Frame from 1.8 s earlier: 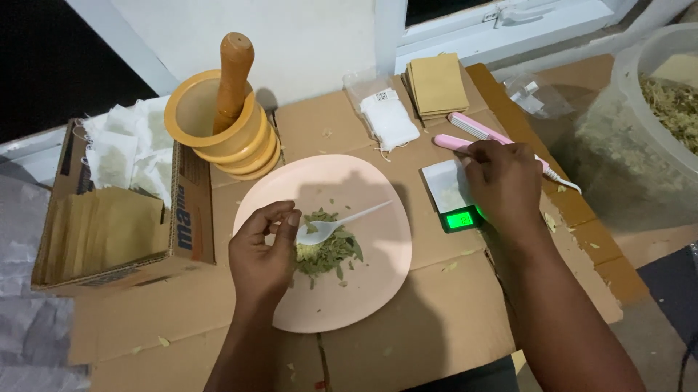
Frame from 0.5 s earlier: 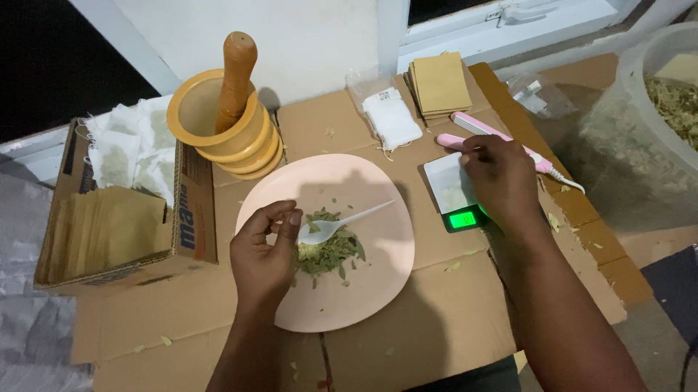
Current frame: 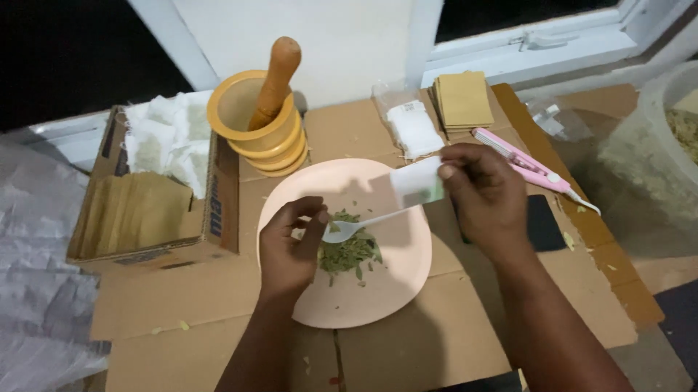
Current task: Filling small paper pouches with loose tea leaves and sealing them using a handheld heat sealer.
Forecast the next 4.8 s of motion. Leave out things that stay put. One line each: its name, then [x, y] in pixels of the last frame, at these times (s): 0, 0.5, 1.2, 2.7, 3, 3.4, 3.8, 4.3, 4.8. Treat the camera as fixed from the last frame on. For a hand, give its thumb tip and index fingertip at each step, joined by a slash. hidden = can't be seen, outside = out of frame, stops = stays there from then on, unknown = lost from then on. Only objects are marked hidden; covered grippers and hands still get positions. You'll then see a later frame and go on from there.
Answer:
small white tea pouch: [418, 182] [333, 209] [337, 215] [293, 204] [297, 207] stops
white plastic spoon: [362, 224] [362, 224] [362, 224] [364, 217] [384, 198] [403, 205] [376, 223] [369, 236] [361, 241]
left hand: [324, 215]/[322, 198] [318, 213]/[317, 204] [323, 217]/[322, 210] [274, 198]/[273, 193] [277, 201]/[277, 195] [281, 200]/[283, 199] stops
right hand: [443, 166]/[444, 150] [355, 204]/[353, 192] [361, 205]/[356, 199] [373, 214]/[365, 209] [399, 197]/[394, 193] [415, 202]/[410, 201] [385, 218]/[376, 218] [373, 227]/[369, 232] [368, 234]/[359, 236]

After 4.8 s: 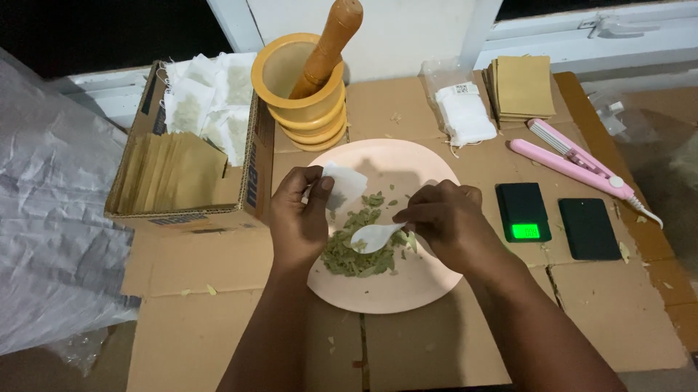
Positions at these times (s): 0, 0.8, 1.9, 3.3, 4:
small white tea pouch: [344, 186] [347, 186] [348, 190] [371, 212] [379, 217]
white plastic spoon: [396, 228] [412, 234] [410, 230] [435, 186] [404, 188]
left hand: [322, 176]/[325, 178] [325, 177]/[325, 168] [327, 178]/[329, 173] [358, 195]/[365, 197] [364, 195]/[378, 193]
right hand: [408, 221]/[398, 222] [431, 228]/[424, 234] [421, 231]/[415, 227] [455, 187]/[439, 176] [447, 168]/[424, 177]

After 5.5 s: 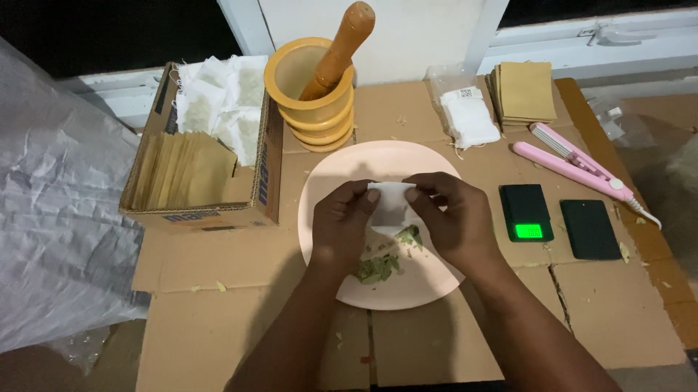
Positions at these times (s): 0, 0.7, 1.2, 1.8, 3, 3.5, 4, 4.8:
small white tea pouch: [389, 204] [420, 202] [539, 181] [534, 191] [531, 192] [531, 192] [528, 193] [528, 158]
right hand: [410, 192]/[408, 184] [436, 186]/[433, 173] [564, 165]/[562, 160] [552, 177]/[549, 163] [590, 167]/[596, 153] [586, 167]/[592, 154] [554, 168]/[563, 152] [544, 148]/[546, 125]

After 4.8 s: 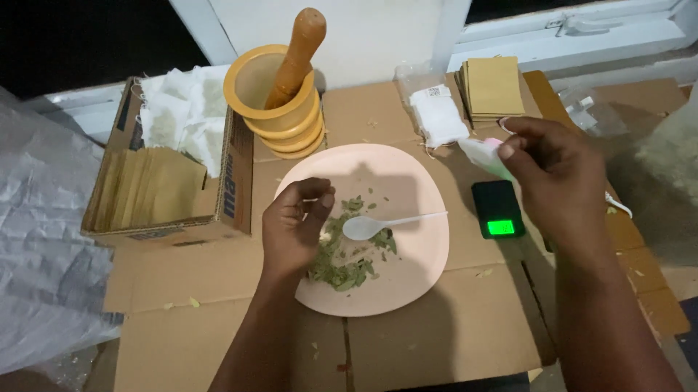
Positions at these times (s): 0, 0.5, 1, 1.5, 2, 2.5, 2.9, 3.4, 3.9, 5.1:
small white tea pouch: [486, 157] [340, 200] [298, 186] [298, 182] [298, 182] [301, 182] [302, 183] [303, 183] [302, 184] [314, 192]
white plastic spoon: [388, 223] [388, 223] [387, 224] [367, 239] [378, 245] [395, 239] [408, 233] [403, 246] [383, 228] [407, 242]
left hand: [329, 197]/[330, 188] [340, 205]/[317, 168] [286, 185]/[282, 180] [281, 181]/[282, 177] [283, 185]/[284, 178] [287, 184]/[286, 179] [286, 183]/[287, 179] [287, 185]/[289, 182] [285, 182]/[287, 179] [293, 186]/[298, 183]
right hand: [502, 146]/[503, 122] [358, 193]/[358, 172] [396, 225]/[389, 212] [375, 252]/[367, 236] [385, 252]/[373, 240] [391, 287]/[377, 280] [427, 234]/[416, 228] [416, 248]/[408, 247] [389, 234]/[380, 225] [416, 249]/[405, 241]

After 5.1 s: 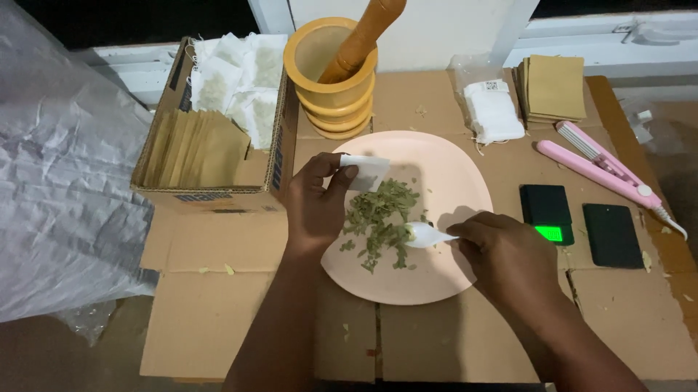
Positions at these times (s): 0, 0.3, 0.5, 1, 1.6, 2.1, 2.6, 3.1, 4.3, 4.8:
small white tea pouch: [366, 173] [367, 174] [369, 175] [381, 194] [397, 219] stops
white plastic spoon: [448, 236] [449, 236] [448, 239] [467, 222] [470, 191] [466, 188] [465, 188] [467, 189] [465, 196] [464, 198]
left hand: [347, 165]/[351, 162] [350, 163]/[354, 163] [350, 163]/[356, 165] [366, 182]/[369, 186] [386, 199]/[389, 210] [386, 201]/[386, 215] [389, 202]/[388, 217] [390, 204]/[391, 216] [392, 205]/[390, 218] [392, 202]/[377, 222]
right hand: [463, 243]/[452, 235] [464, 243]/[451, 233] [464, 245]/[449, 235] [483, 230]/[473, 216] [485, 197]/[478, 185] [483, 190]/[477, 181] [483, 192]/[474, 183] [484, 196]/[476, 183] [481, 204]/[474, 193] [481, 206]/[471, 195]

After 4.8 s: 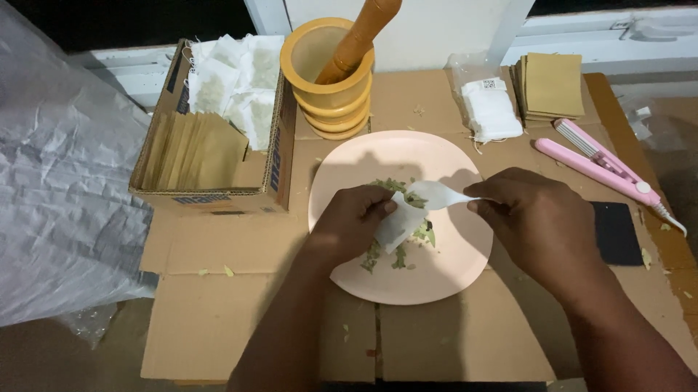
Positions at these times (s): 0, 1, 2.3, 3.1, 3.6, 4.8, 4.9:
small white tea pouch: [399, 222] [399, 221] [397, 199] [392, 184] [407, 197] [413, 198] [413, 198]
white plastic spoon: [461, 197] [462, 196] [484, 181] [425, 217] stops
left hand: [390, 203]/[375, 223] [388, 202]/[390, 218] [377, 188]/[387, 183] [364, 174]/[375, 170] [393, 190]/[396, 182] [409, 207]/[407, 191] [411, 203]/[408, 191]
right hand: [478, 205]/[469, 194] [476, 203]/[470, 191] [494, 187]/[487, 174] [423, 191]/[422, 170] [426, 184]/[422, 171] [434, 189]/[432, 174] [434, 190]/[432, 174]

